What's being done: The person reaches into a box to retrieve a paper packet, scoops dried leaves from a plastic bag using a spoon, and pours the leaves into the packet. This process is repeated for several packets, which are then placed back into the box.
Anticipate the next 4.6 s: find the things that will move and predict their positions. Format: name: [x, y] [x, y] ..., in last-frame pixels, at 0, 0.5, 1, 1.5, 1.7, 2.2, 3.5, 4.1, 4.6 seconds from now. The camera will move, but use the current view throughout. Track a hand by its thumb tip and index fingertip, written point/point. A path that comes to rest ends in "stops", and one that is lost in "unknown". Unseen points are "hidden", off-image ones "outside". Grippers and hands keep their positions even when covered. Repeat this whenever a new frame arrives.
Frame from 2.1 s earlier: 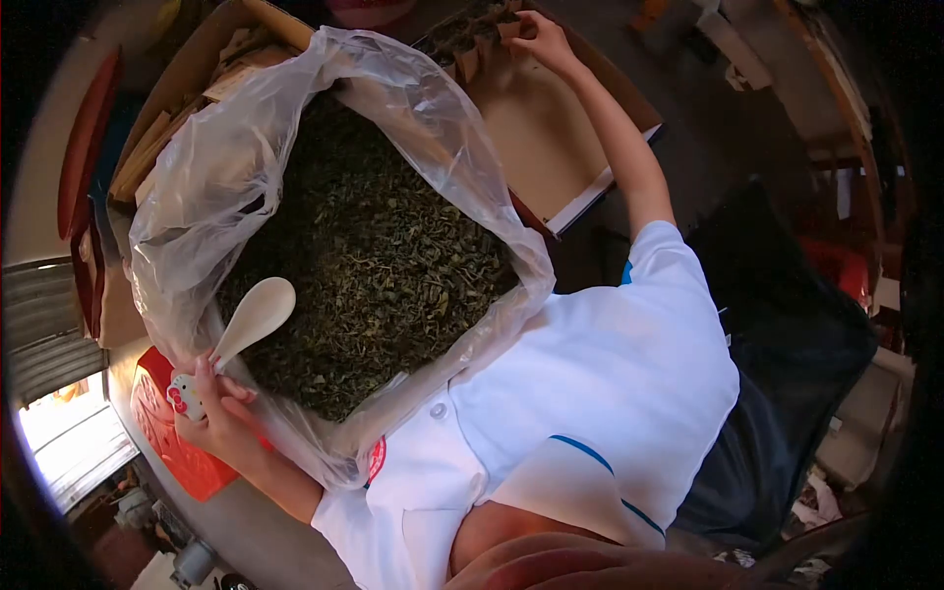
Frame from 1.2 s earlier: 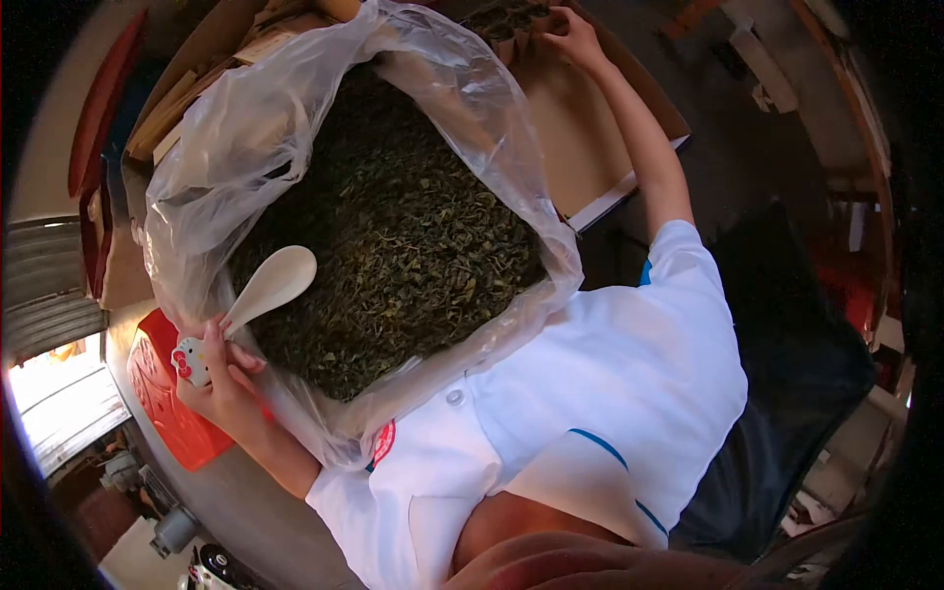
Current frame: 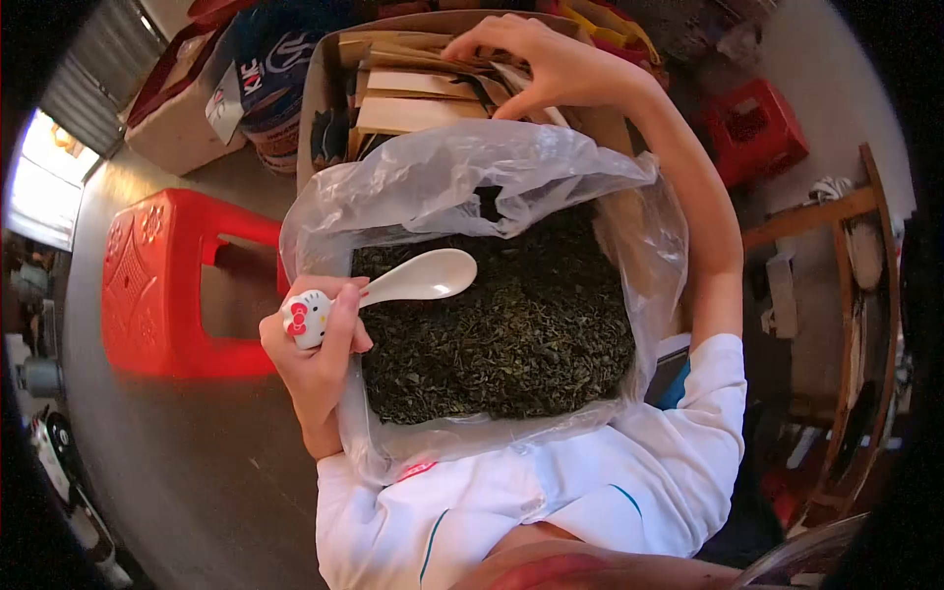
white Hello Kitty spoon: [378, 291] [368, 295] [365, 292] [363, 294] [365, 289] [377, 233] [340, 275] [341, 237] [375, 231]
brown paper packet: hidden [328, 148] [329, 143] [309, 133] [304, 118] [690, 279] [525, 283] [491, 285] [502, 274]
left hand: [349, 287]/[356, 295] [345, 290]/[352, 293] [341, 288]/[352, 293] [338, 287]/[350, 292] [339, 285]/[348, 288] [380, 238]/[368, 242] [302, 271]/[325, 266] [291, 235]/[315, 224] [333, 184]/[336, 198]
right hand: [484, 113]/[450, 59] [350, 174]/[337, 114] [352, 163]/[332, 97] [308, 146]/[323, 93] [293, 98]/[318, 58] [673, 276]/[722, 125] [534, 305]/[523, 247] [489, 310]/[486, 239] [498, 302]/[496, 229]

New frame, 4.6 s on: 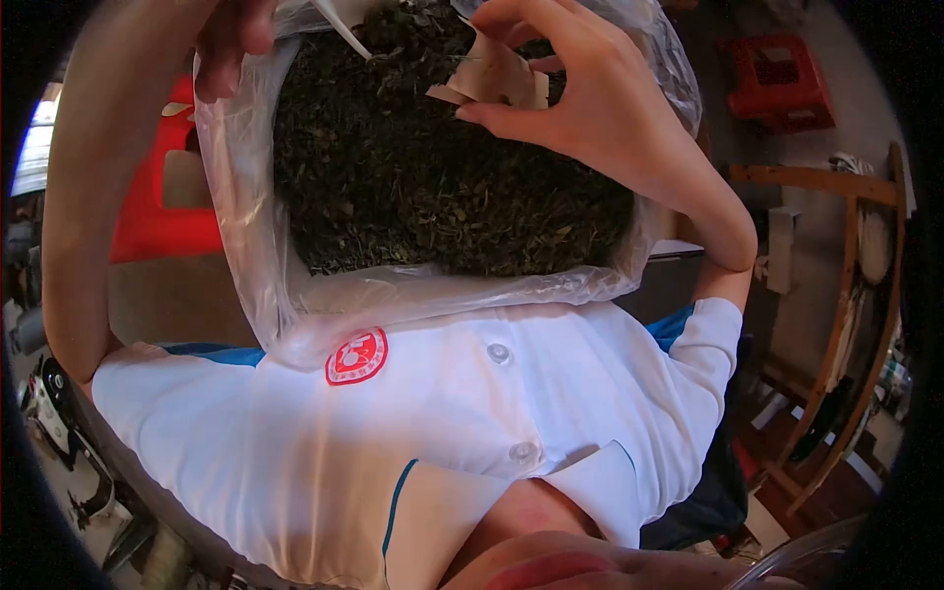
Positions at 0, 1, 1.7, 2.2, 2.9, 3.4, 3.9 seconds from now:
white Hello Kitty spoon: [323, 9] [311, 3] [292, 39] [318, 68] [332, 56] [331, 55] [310, 65]
brown paper packet: [494, 77] [480, 75] [598, 33] [757, 129] [707, 103] [700, 102] hidden
left hand: outside outside [266, 36]/[267, 44] [284, 52]/[294, 59] [297, 37]/[304, 48] [295, 38]/[302, 47] [286, 53]/[291, 67]
right hand: [486, 114]/[491, 27] [482, 108]/[492, 30] [600, 82]/outside [751, 114]/[770, 115] [701, 98]/[724, 100] [694, 106]/[717, 99] [757, 107]/[773, 110]

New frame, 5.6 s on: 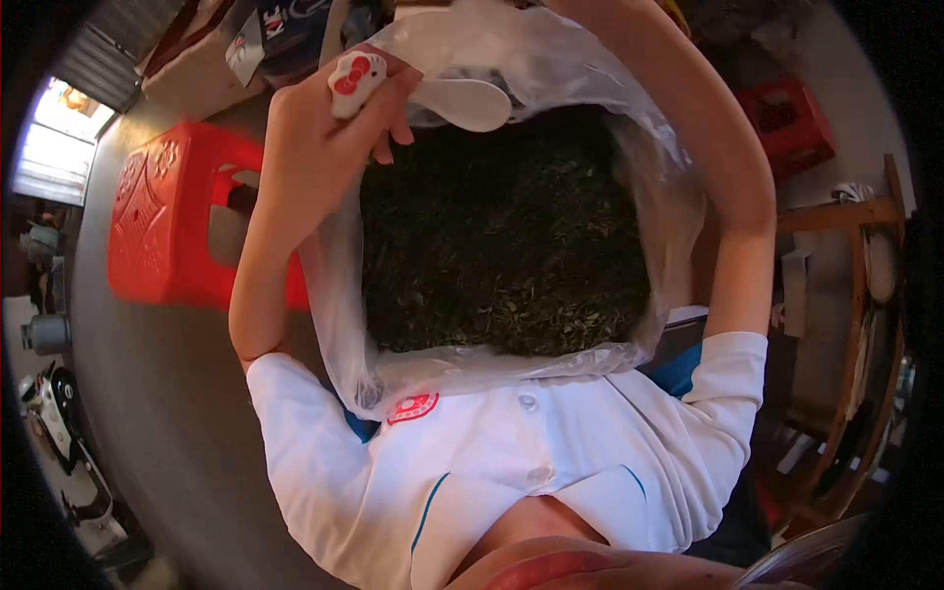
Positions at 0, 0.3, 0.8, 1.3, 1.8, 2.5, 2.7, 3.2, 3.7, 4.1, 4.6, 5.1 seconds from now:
white Hello Kitty spoon: [417, 90] [401, 67] [245, 223] [307, 217] [467, 179] [310, 179] [312, 191] [413, 185] [532, 190] [545, 176] [511, 118] [523, 158]
brown paper packet: hidden outside [616, 217] [591, 212] [580, 192] [573, 174] [556, 186] [592, 201] [570, 206] [569, 188] [589, 142] [561, 189]
left hand: [405, 82]/[408, 84] [366, 40]/[382, 57] [179, 298]/[154, 216] [181, 277]/[222, 209] [423, 157]/[434, 148] [214, 198]/[232, 150] [243, 207]/[259, 176] [357, 168]/[363, 158] [524, 172]/[528, 161] [535, 153]/[534, 142] [468, 70]/[490, 73] [469, 142]/[501, 122]
right hand: outside [584, 12]/outside [595, 238]/[683, 171] [562, 223]/[641, 178] [549, 212]/[583, 155] [552, 193]/[578, 140] [540, 210]/[558, 153] [550, 222]/[584, 147] [528, 231]/[538, 159] [540, 211]/[563, 120] [559, 174]/[607, 99] [597, 224]/[539, 203]

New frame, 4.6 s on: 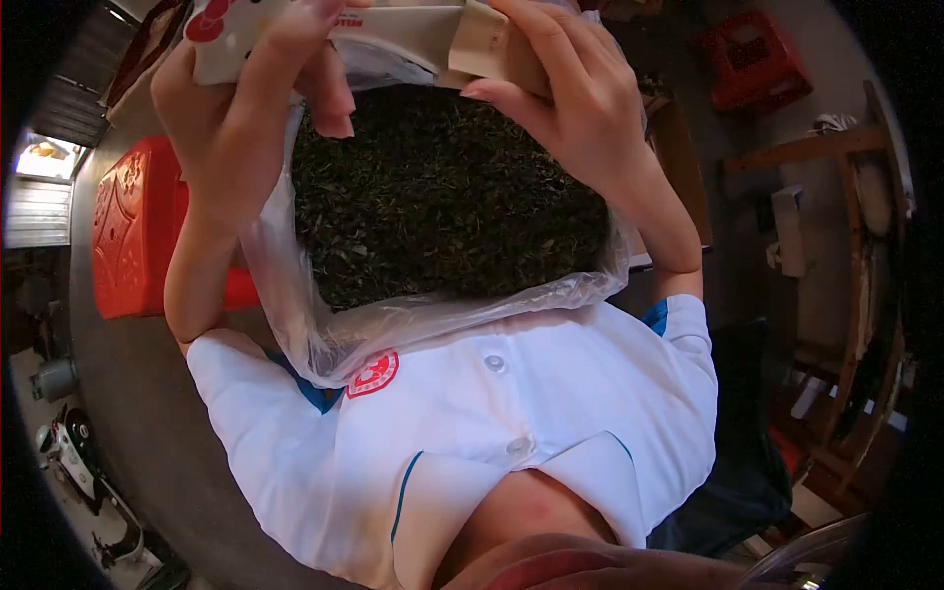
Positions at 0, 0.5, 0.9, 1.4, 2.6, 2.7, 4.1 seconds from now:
white Hello Kitty spoon: [376, 27] [382, 56] [255, 103] [348, 107] [340, 115] [318, 120] [300, 94]
brown paper packet: [497, 47] [462, 95] [509, 76] [514, 105] [518, 91] [504, 90] [443, 107]
left hand: outside [311, 52]/[354, 28] [179, 192]/[211, 101] [345, 115]/[349, 87] [316, 99]/[328, 124] [284, 104]/[302, 123] [247, 25]/[258, 61]
right hand: [474, 91]/outside [507, 121]/[448, 121] [499, 133]/[489, 33] [517, 132]/[501, 70] [509, 135]/[513, 57] [498, 128]/[498, 54] [435, 146]/[436, 69]

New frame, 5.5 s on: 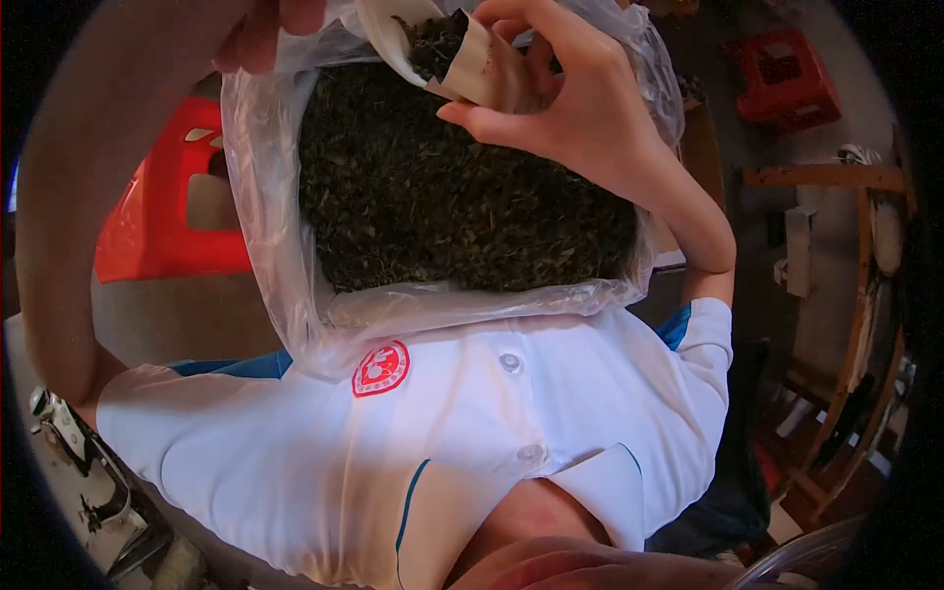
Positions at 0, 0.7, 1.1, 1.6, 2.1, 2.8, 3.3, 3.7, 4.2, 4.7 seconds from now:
white Hello Kitty spoon: [375, 21] outside [177, 37] [304, 117] [313, 114] [318, 113] [349, 68] [346, 75] stops
brown paper packet: [478, 66] [516, 31] [713, 62] [697, 102] [606, 106] [600, 101] hidden hidden hidden hidden
right hand: [466, 113]/[491, 22] [487, 102]/[516, 2] [676, 115]/outside [686, 96]/[705, 82] [589, 111]/[612, 98] [596, 110]/[618, 96] outside outside outside outside

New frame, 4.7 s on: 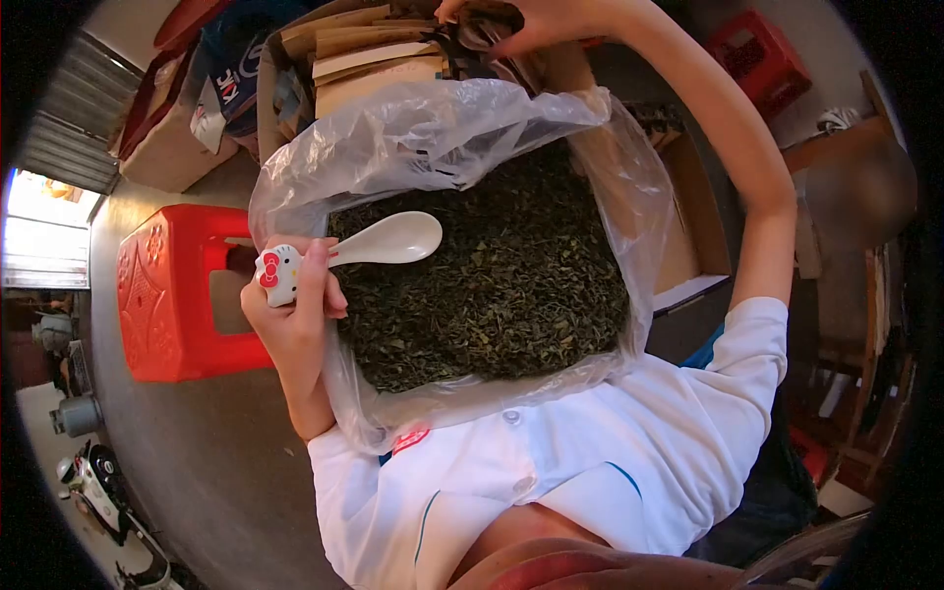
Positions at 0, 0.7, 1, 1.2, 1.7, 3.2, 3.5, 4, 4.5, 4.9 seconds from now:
white Hello Kitty spoon: [348, 251] [193, 313] [219, 307] [253, 297] [371, 308] [468, 193] [436, 306] [433, 344] [434, 276] [486, 252]
brown paper packet: [481, 32] [493, 136] [530, 178] [543, 174] [485, 222] [697, 206] [685, 214] [660, 221] [661, 225] [665, 215]
left hand: [317, 242]/[330, 248] [139, 374]/[149, 316] [142, 367]/[176, 302] [169, 348]/[191, 296] [345, 302]/[355, 251] [463, 183]/[455, 175] [407, 324]/[428, 313] [406, 357]/[424, 341] [406, 269]/[430, 253] [469, 256]/[494, 253]
right hand: [503, 54]/[449, 14] [510, 162]/[463, 34] [530, 199]/[502, 105] [534, 199]/[507, 98] [461, 239]/[438, 157] [661, 240]/[713, 174] [648, 255]/[701, 181] [621, 259]/[669, 186] [621, 263]/[669, 190] [616, 231]/[657, 163]

